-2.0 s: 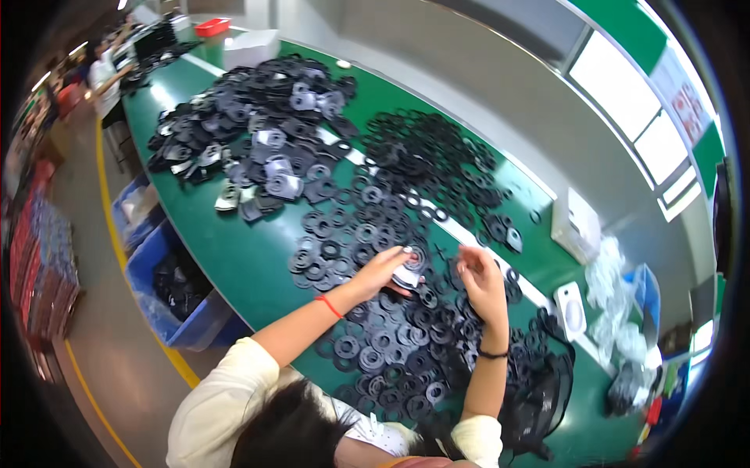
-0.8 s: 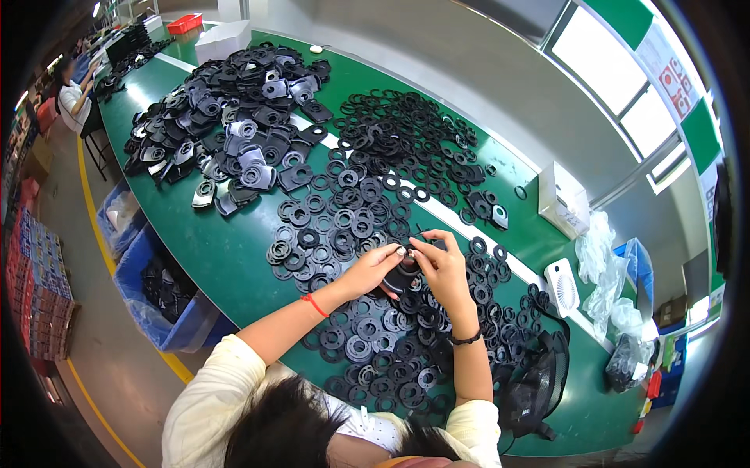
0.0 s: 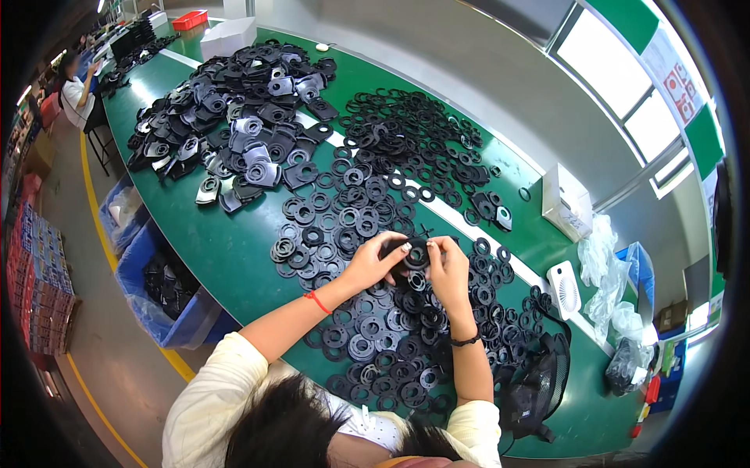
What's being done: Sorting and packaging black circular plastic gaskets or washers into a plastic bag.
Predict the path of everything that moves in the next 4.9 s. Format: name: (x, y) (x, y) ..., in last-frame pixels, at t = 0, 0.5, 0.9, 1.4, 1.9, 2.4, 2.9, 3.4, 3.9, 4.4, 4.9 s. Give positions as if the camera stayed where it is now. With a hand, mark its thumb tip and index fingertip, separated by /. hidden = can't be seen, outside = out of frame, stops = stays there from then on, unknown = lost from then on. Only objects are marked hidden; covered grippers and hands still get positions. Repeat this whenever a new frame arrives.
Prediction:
black plastic plate with round hole: (405, 253) (400, 253) (415, 236) (410, 271) (307, 160) (246, 158) stops
black plastic plate with round hole: (485, 206) (485, 206) (485, 206) (485, 206) (485, 206) (483, 199) (465, 216) (397, 279) (395, 272) (394, 271) (382, 251)
left hand: (406, 246)/(407, 243) (406, 255)/(403, 237) (401, 242)/(403, 232) (404, 255)/(406, 254) (291, 162)/(292, 162) (278, 171)/(268, 154) (379, 235)/(382, 219) (393, 253)/(409, 266) (399, 271)/(405, 261) (395, 253)/(406, 256) (382, 243)/(382, 222)
right hand: (429, 246)/(428, 246) (419, 252)/(424, 260) (421, 249)/(425, 249) (414, 258)/(426, 249) (481, 219)/(499, 205) (467, 205)/(487, 186) (450, 229)/(470, 205) (386, 299)/(399, 263) (431, 258)/(434, 251) (433, 256)/(438, 234) (430, 297)/(436, 285)

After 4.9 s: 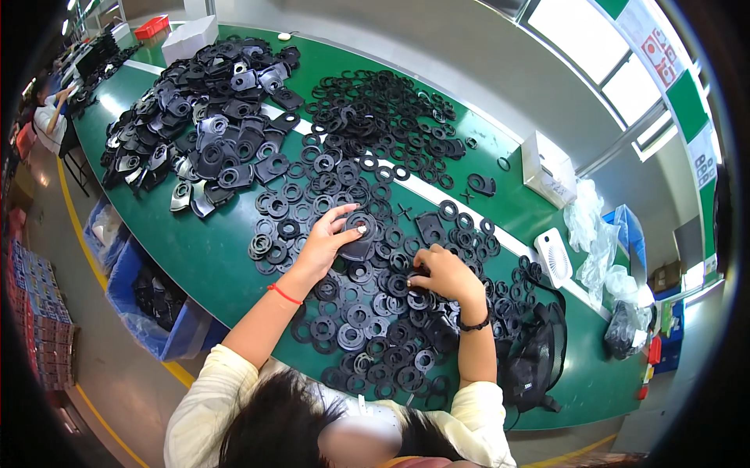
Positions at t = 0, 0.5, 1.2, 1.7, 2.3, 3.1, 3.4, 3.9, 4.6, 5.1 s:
black plastic plate with round hole: (357, 238) (371, 252) (381, 255) (383, 260) (386, 268) (384, 248) (392, 237) (385, 270) (240, 161) (236, 172)
black plastic ring: hidden (414, 247) (388, 245) (391, 246) (388, 259) hidden hidden hidden hidden hidden
left hand: (360, 229)/(358, 207) (366, 237)/(373, 226) (368, 236)/(383, 234) (375, 241)/(387, 238) (381, 253)/(381, 248) (380, 247)/(378, 230) (375, 237)/(379, 234) (378, 247)/(379, 245) (246, 180)/(229, 166) (265, 194)/(254, 175)
right hand: (416, 278)/(421, 265) (427, 257)/(431, 250) (389, 263)/(395, 237) (384, 260)/(402, 234) (396, 248)/(398, 248) (392, 250)/(403, 248) (398, 243)/(410, 232) (391, 251)/(394, 248) (439, 162)/(444, 147) (431, 169)/(444, 157)

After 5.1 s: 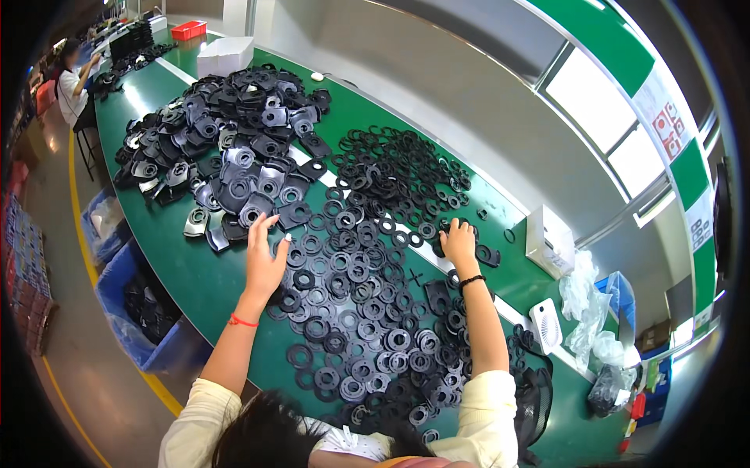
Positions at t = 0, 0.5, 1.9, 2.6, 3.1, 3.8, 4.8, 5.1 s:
black plastic plate with round hole: (438, 296) (438, 296) (400, 315) (403, 321) (403, 330) (408, 310) (373, 274) (291, 203)
black plastic ring: hidden hidden (437, 295) (408, 309) (406, 321) hidden hidden hidden
left hand: (285, 239)/(276, 218) (349, 273)/(348, 254) (400, 308)/(402, 302) (402, 312)/(410, 305) (402, 318)/(401, 317) (401, 314)/(405, 292) (354, 266)/(354, 266) (284, 204)/(281, 204)
right hand: (441, 234)/(455, 224) (445, 266)/(454, 271) (437, 306)/(449, 288) (409, 325)/(417, 297) (414, 312)/(416, 312) (415, 310)/(426, 317) (408, 264)/(414, 245) (379, 206)/(386, 182)

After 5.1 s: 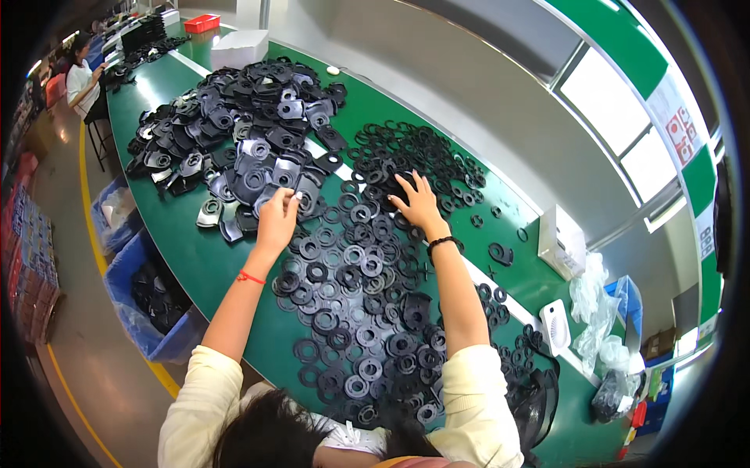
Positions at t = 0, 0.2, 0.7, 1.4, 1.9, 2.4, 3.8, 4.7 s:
black plastic plate with round hole: (304, 195) (272, 178) hidden hidden hidden hidden hidden hidden
black plastic plate with round hole: (500, 254) (500, 254) (498, 251) (427, 279) (382, 284) (382, 286) (379, 292) (388, 306)
black plastic ring: hidden hidden hidden hidden hidden hidden (403, 266) (392, 286)
left hand: (297, 197)/(294, 196) (267, 184)/(263, 176) (282, 182)/(280, 158) (398, 288)/(403, 281) (371, 265)/(377, 267) (372, 271)/(381, 271) (375, 276)/(380, 280) (389, 293)/(397, 281)
right hand: (391, 199)/(398, 176) (400, 211)/(412, 200) (498, 236)/(513, 223) (426, 289)/(435, 286) (420, 307)/(429, 297) (442, 306)/(449, 301) (399, 272)/(407, 253) (404, 291)/(404, 271)

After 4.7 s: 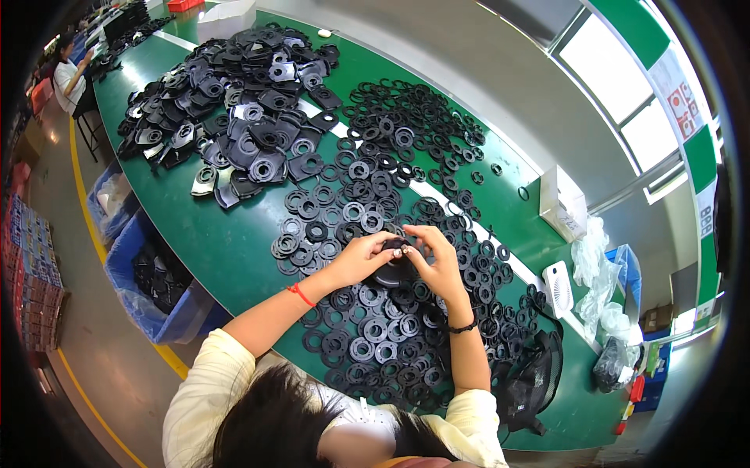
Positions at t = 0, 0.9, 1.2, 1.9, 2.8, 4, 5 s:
black plastic plate with round hole: (393, 266) (393, 277) (393, 278) (409, 252) (417, 226) (366, 186) hidden
left hand: (393, 252)/(400, 240) (396, 266)/(397, 252) (398, 267)/(402, 247) (404, 241)/(398, 232) (401, 229)/(404, 227) (345, 183)/(345, 191) (416, 264)/(417, 249)
right hand: (408, 250)/(408, 229) (404, 255)/(404, 247) (406, 254)/(408, 253) (423, 242)/(422, 245) (425, 231)/(428, 237) (428, 241)/(426, 232) (440, 252)/(442, 239)

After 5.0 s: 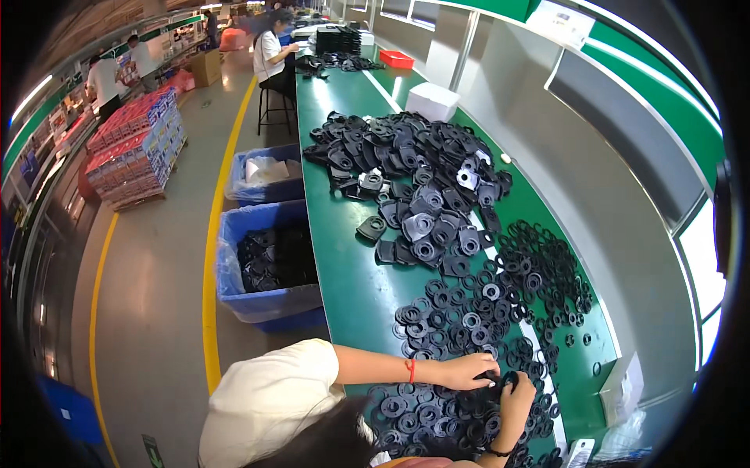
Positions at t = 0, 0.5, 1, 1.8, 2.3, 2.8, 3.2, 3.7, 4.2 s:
black plastic plate with round hole: (490, 379) (489, 354) (474, 335) (474, 365) (476, 365) (479, 370) (482, 371) (473, 382) (474, 387)
black plastic ring: hidden hidden hidden hidden hidden (517, 379) (492, 364) (484, 373) (482, 382)
left hand: (488, 384)/(497, 372) (492, 347)/(498, 347) (475, 328)/(480, 326) (483, 354)/(486, 354) (484, 354)/(484, 358) (480, 367)/(490, 358) (479, 358)/(492, 358) (481, 367)/(487, 371) (482, 373)/(487, 375)
right hand: (510, 385)/(518, 375) (505, 372)/(511, 366) (481, 387)/(489, 380) (505, 377)/(513, 365) (531, 385)/(539, 379) (517, 374)/(520, 375) (488, 374)/(493, 371) (493, 370)/(497, 368) (493, 373)/(495, 374)

